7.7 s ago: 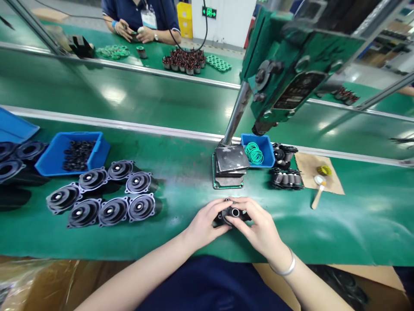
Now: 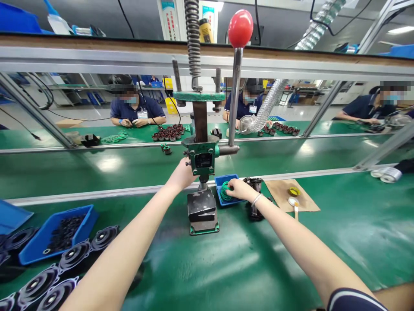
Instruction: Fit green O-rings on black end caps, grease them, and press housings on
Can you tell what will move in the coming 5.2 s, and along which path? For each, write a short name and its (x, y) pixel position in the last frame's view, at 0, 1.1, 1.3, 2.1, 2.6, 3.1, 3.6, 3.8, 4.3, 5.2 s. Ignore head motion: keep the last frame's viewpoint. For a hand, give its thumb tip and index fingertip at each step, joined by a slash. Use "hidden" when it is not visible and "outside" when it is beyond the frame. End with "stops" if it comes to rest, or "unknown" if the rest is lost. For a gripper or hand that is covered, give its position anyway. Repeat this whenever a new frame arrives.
bunch of green O-rings: (226, 190) (220, 194) (218, 203) outside outside outside (141, 308) (145, 303) outside outside
black end cap: (119, 280) (119, 280) (119, 280) (119, 280) (129, 272) (170, 282) (178, 278) (179, 276) (184, 272) (184, 269)
green O-ring: hidden hidden hidden outside (152, 250) (181, 251) (176, 271) (178, 270) (180, 285) (183, 275)
left hand: (202, 159)/(198, 157) outside outside/(178, 274) outside (150, 280)/(138, 264) (170, 300)/(165, 263) (169, 283)/(173, 280) (167, 282)/(174, 277) (174, 300)/(175, 297) (181, 298)/(187, 285)
right hand: (224, 193)/(226, 188) (218, 195)/(223, 199) (218, 207)/(227, 210) outside (153, 254)/(163, 253) (185, 257)/(186, 257) (186, 272)/(186, 270) (188, 274)/(187, 271) (190, 292)/(187, 283) (197, 284)/(187, 284)

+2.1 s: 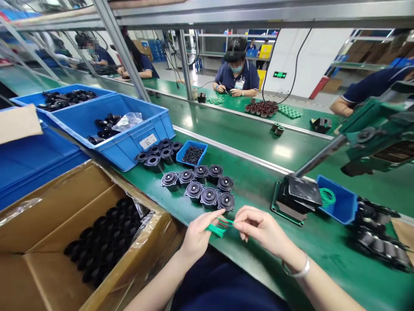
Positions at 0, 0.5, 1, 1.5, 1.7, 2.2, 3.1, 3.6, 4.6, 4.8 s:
bunch of green O-rings: (216, 230) (232, 226) (243, 244) (251, 234) (251, 232) (247, 245) (254, 253) (203, 215) (272, 253) (268, 245)
black end cap: (226, 201) (227, 199) (259, 228) (274, 231) (274, 230) (271, 230) (275, 229) (296, 236) (384, 257) (384, 257)
black end cap: (209, 197) (209, 197) (209, 197) (209, 197) (209, 197) (209, 197) (209, 197) (210, 197) (285, 226) (285, 226)
green O-ring: (226, 221) (259, 198) (283, 214) (275, 225) (276, 226) (269, 236) (274, 231) (293, 234) (383, 259) (383, 259)
left hand: (208, 228)/(224, 211) (240, 215)/(236, 199) (256, 239)/(259, 213) (265, 229)/(267, 229) (263, 227)/(268, 228) (261, 242)/(260, 240) (266, 245)/(273, 241) (212, 206)/(214, 184) (275, 241)/(294, 242) (279, 240)/(293, 241)
right hand: (236, 223)/(238, 230) (262, 201)/(262, 205) (286, 221)/(283, 222) (284, 233)/(282, 231) (283, 235)/(281, 232) (276, 247)/(276, 240) (285, 247)/(278, 241) (289, 242)/(290, 224) (290, 250)/(289, 257) (292, 246)/(292, 255)

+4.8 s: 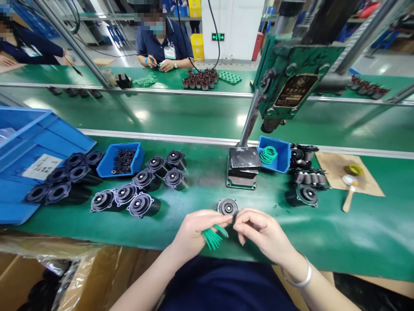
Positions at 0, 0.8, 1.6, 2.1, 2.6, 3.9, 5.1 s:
bunch of green O-rings: (212, 238) (203, 223) (213, 222) (214, 232) (184, 206) (222, 251) (213, 225)
black end cap: (227, 208) (227, 208) (235, 212) (233, 210) (250, 200) (345, 205) (345, 205)
black end cap: (174, 178) (174, 178) (174, 178) (174, 178) (175, 178) (227, 206) (226, 203)
green O-ring: (222, 230) (248, 202) (234, 214) (232, 224) hidden (345, 207) (345, 207)
green O-ring: hidden hidden hidden hidden hidden (238, 225) (227, 207)
left hand: (224, 226)/(235, 221) (218, 219)/(228, 196) (227, 213)/(228, 215) (226, 222)/(230, 226) (194, 190)/(186, 173) (230, 233)/(241, 227) (223, 214)/(220, 211)
right hand: (234, 227)/(238, 234) (257, 210)/(258, 213) (245, 214)/(241, 213) (243, 227)/(238, 224) (245, 204)/(242, 193) (244, 226)/(247, 230) (234, 214)/(232, 208)

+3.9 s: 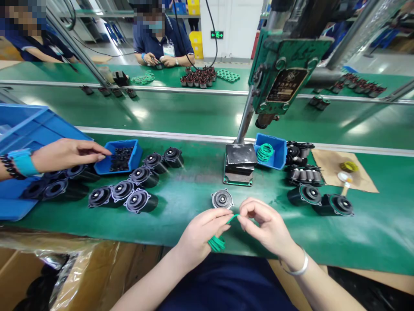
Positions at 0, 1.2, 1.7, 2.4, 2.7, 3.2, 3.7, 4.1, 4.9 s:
bunch of green O-rings: (216, 244) (208, 220) (198, 219) (135, 228) (171, 231) (198, 205) (215, 218) (202, 214) (209, 216)
black end cap: (222, 200) (222, 197) (224, 199) (287, 204) (317, 207) (370, 211) stops
black end cap: (137, 200) (137, 200) (137, 200) (138, 202) (169, 208) (225, 203) (229, 204) stops
green O-ring: (232, 219) (222, 200) (224, 201) (291, 206) (321, 209) (370, 213) stops
green O-ring: hidden hidden hidden hidden hidden hidden hidden (232, 199) (229, 210)
left hand: (224, 227)/(235, 220) (219, 209)/(216, 206) (205, 205)/(202, 193) (145, 207)/(128, 192) (181, 215)/(165, 197) (205, 193)/(206, 181) (222, 202)/(226, 190) (212, 200)/(218, 189) (222, 210)/(223, 210)
right hand: (238, 220)/(241, 223) (229, 209)/(228, 203) (216, 217)/(215, 193) (275, 196)/(279, 187) (232, 215)/(229, 202) (230, 214)/(227, 189) (226, 221)/(226, 220) (241, 206)/(239, 206) (236, 216)/(237, 211)

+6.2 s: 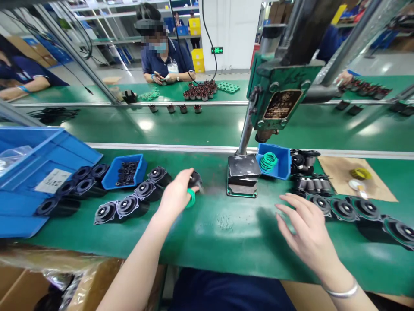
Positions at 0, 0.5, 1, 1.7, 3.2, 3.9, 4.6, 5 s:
bunch of green O-rings: (190, 198) (207, 234) (229, 249) (215, 240) (228, 237) (225, 235) (225, 239) (202, 232)
black end cap: (194, 181) (241, 215) (241, 214) (241, 214) (241, 213) (240, 212) (242, 212) (257, 225)
green O-ring: hidden hidden (238, 239) (242, 211) (241, 222) (240, 220) (242, 217) (254, 228)
left hand: (196, 186)/(193, 169) (217, 221)/(218, 201) (232, 235)/(247, 225) (218, 222)/(229, 215) (237, 226)/(234, 221) (238, 225)/(235, 221) (235, 227)/(237, 221) (212, 217)/(208, 208)
right hand: (278, 217)/(275, 208) (242, 232)/(235, 211) (244, 243)/(244, 243) (254, 214)/(253, 215) (251, 224)/(248, 219) (251, 223)/(246, 220) (251, 227)/(249, 214) (253, 232)/(249, 218)

